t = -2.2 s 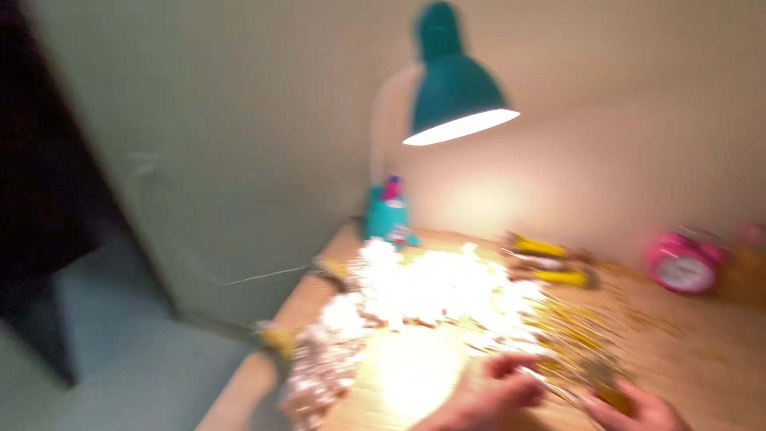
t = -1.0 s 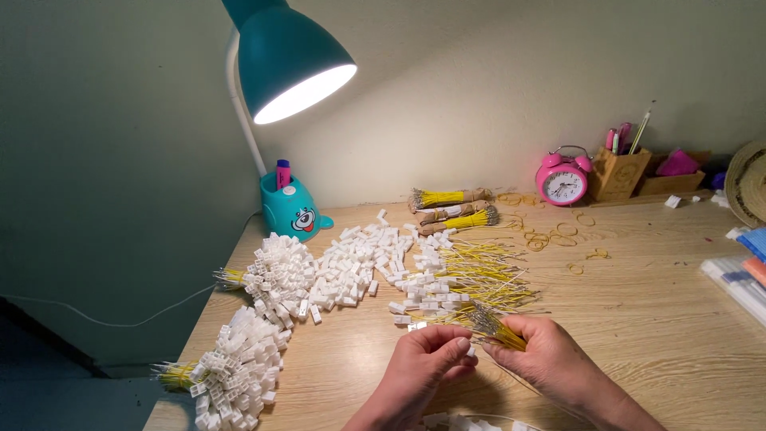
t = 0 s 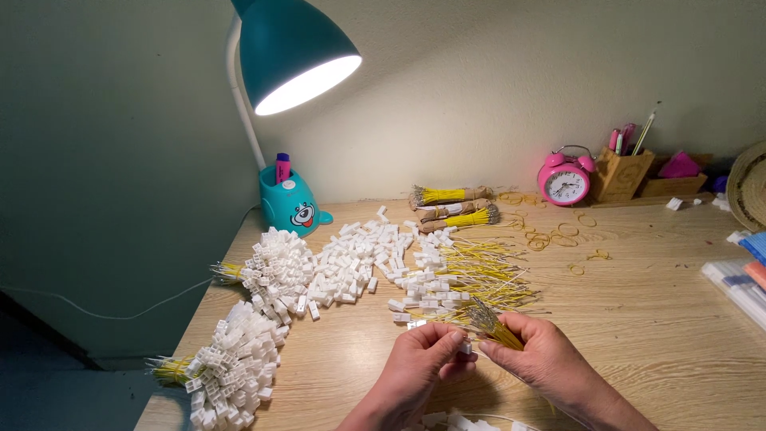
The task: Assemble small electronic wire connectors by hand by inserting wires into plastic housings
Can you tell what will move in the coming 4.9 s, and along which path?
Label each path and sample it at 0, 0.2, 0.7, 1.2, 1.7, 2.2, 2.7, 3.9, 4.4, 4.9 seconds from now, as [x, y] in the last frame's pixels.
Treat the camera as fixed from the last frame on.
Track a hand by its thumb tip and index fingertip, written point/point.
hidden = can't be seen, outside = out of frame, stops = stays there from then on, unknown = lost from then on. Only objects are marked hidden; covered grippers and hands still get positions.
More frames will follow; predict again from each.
bundle of yellow wires: [503, 333] [509, 330] [509, 330] [510, 332] [502, 335] [506, 330] [585, 292] [522, 396] [523, 341] [509, 336]
white connector with wire: [464, 347] [466, 345] [463, 337] [466, 339] [468, 342] [470, 337] [403, 353] stops
white connector with wire: hidden hidden hidden hidden hidden hidden hidden hidden [500, 353] [482, 354]
left hand: [462, 334]/[465, 343] [460, 332]/[466, 335] [454, 333]/[461, 324] [458, 335]/[458, 322] [460, 338]/[457, 333] [459, 332]/[457, 328] [424, 310]/[414, 287] [460, 377]/[473, 374] [494, 377]/[495, 355] [478, 345]/[478, 358]
right hand: [479, 344]/[475, 341] [482, 337]/[467, 324] [484, 336]/[471, 324] [484, 341]/[482, 338] [480, 345]/[481, 346] [480, 337]/[476, 338] [558, 291]/[563, 306] outside/[541, 412] [498, 364]/[495, 361] [484, 354]/[479, 338]

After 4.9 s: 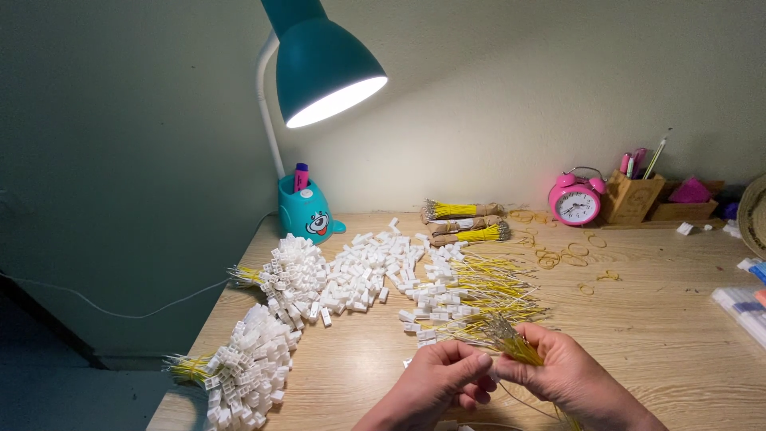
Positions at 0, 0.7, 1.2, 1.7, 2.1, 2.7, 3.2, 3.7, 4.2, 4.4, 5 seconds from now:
bundle of yellow wires: [519, 348] [521, 346] [525, 339] [523, 340] [517, 345] [516, 344] [517, 346] [513, 352] [510, 354] [510, 354] [556, 325]
white connector with wire: [492, 365] [481, 358] [477, 351] [475, 351] [475, 351] [473, 349] [474, 352] [478, 358] [479, 360] [480, 361] [435, 315]
left hand: [488, 356]/[488, 369] [480, 345]/[478, 353] [470, 340]/[481, 344] [466, 344]/[476, 344] [466, 343]/[474, 344] [464, 342]/[473, 342] [464, 344]/[473, 342] [468, 350]/[475, 348] [471, 352]/[476, 351] [471, 353]/[476, 352] [426, 313]/[431, 308]
right hand: [494, 365]/[489, 350] [498, 355]/[505, 364] [502, 349]/[496, 346] [497, 351]/[489, 344] [495, 354]/[496, 355] [494, 349]/[481, 340] [496, 355]/[485, 348] [496, 362]/[492, 361] [491, 362]/[503, 372] [491, 362]/[497, 370] [533, 329]/[534, 343]

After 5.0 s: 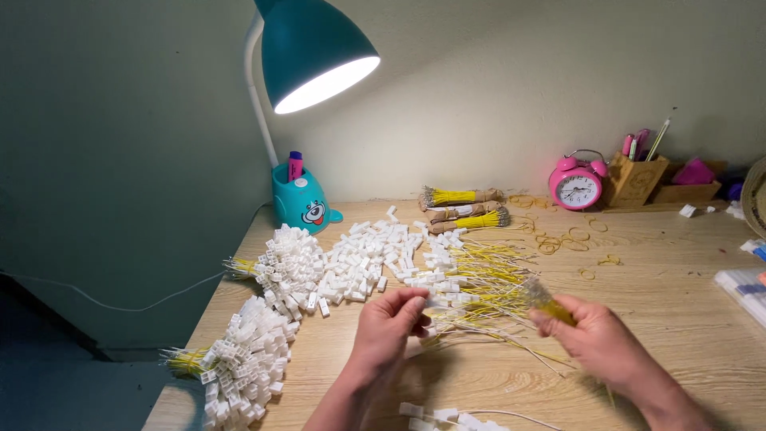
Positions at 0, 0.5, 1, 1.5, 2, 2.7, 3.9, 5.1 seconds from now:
bundle of yellow wires: [555, 311] [539, 327] [530, 335] [525, 334] [519, 338] [523, 332] [523, 337] [517, 336]
white connector with wire: [445, 414] [445, 414] [450, 412] [463, 397] [482, 356] [472, 348] [474, 341] [471, 341]
left hand: [424, 302]/[429, 296] [463, 388]/[460, 372] [444, 420]/[452, 409] [460, 405]/[469, 393] [480, 345]/[484, 344] [471, 335]/[469, 342] [471, 333]/[472, 337] [465, 319]/[467, 334]
right hand: [532, 316]/[534, 330] [514, 335]/[527, 347] [506, 340]/[522, 355] [504, 342]/[517, 356] [503, 345]/[499, 363] [499, 339]/[508, 356] [494, 340]/[503, 363] [493, 341]/[484, 338]

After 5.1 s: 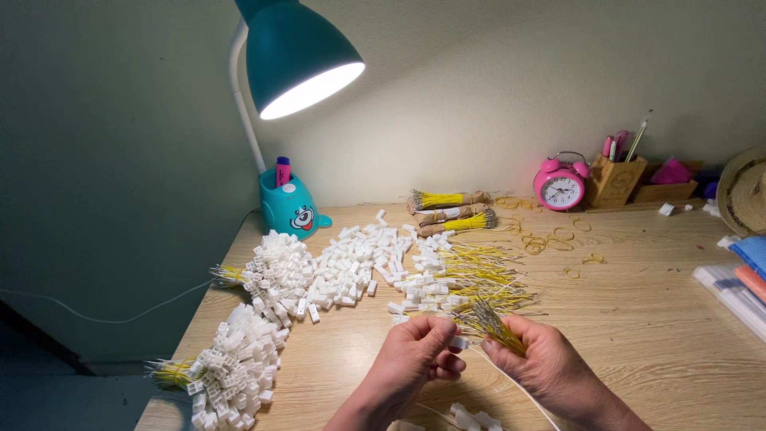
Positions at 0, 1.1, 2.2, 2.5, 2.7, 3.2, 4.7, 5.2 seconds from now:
bundle of yellow wires: [505, 336] [503, 334] [509, 332] [511, 330] [509, 330] [506, 337] [515, 330] [563, 294]
white connector with wire: [460, 342] [469, 342] [463, 337] [461, 334] [460, 332] [467, 340] [436, 329] hidden
left hand: [453, 321]/[456, 336] [461, 325]/[468, 335] [456, 333]/[459, 324] [454, 331]/[459, 322] [452, 330]/[453, 317] [461, 336]/[462, 329] [460, 325]/[460, 315] [443, 316]/[442, 326]
right hand: [481, 342]/[472, 339] [482, 341]/[493, 351] [487, 339]/[476, 334] [489, 337]/[488, 341] [489, 338]/[487, 342] [486, 341]/[496, 353] [495, 339]/[512, 353] [543, 300]/[544, 312]

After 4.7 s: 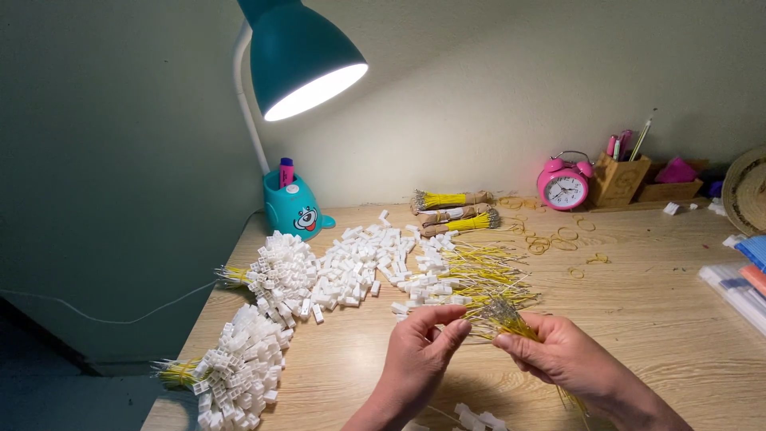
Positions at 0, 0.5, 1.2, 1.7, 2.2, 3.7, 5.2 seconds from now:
bundle of yellow wires: [519, 329] [567, 294] [508, 336] [515, 328] [513, 326] [512, 337] [505, 341]
white connector with wire: hidden [410, 398] [409, 399] [409, 399] [409, 379] [460, 342] [472, 349]
left hand: [464, 324]/[464, 314] [446, 315]/[446, 325] [468, 329]/[472, 341] [403, 397]/[409, 389] [404, 390]/[397, 374] [458, 348]/[457, 335] [467, 350]/[464, 342]
right hand: [499, 338]/[516, 352] [547, 299]/[549, 311] [485, 341]/[477, 341] [493, 333]/[508, 346] [493, 334]/[498, 339] [489, 346]/[481, 343] [479, 349]/[470, 346]

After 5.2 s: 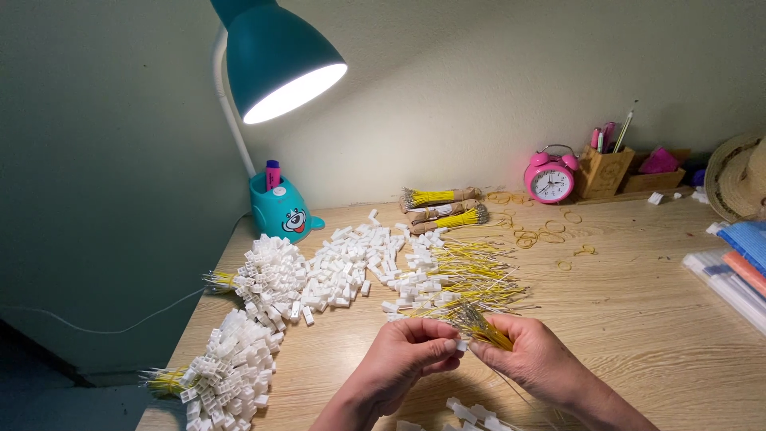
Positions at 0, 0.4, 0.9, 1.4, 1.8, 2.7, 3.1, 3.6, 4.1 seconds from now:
bundle of yellow wires: [493, 335] [490, 334] [487, 335] [553, 297] [502, 335] [533, 326] [523, 334] [529, 336] [510, 349]
white connector with wire: [461, 345] [458, 342] [461, 344] [414, 321] hidden hidden hidden hidden hidden
left hand: [456, 345]/[453, 338] [451, 341]/[449, 334] [454, 344]/[452, 336] [420, 314]/[417, 295] [462, 325]/[461, 325] [461, 397]/[469, 380] [494, 419]/[498, 411] [452, 357]/[451, 342] [457, 359]/[455, 341]
right hand: [468, 344]/[459, 341] [469, 341]/[455, 332] [467, 344]/[460, 343] [527, 301]/[536, 312] [479, 347]/[491, 356] [508, 332]/[528, 341] [498, 341]/[521, 352] [501, 345]/[496, 344] [488, 357]/[480, 357]

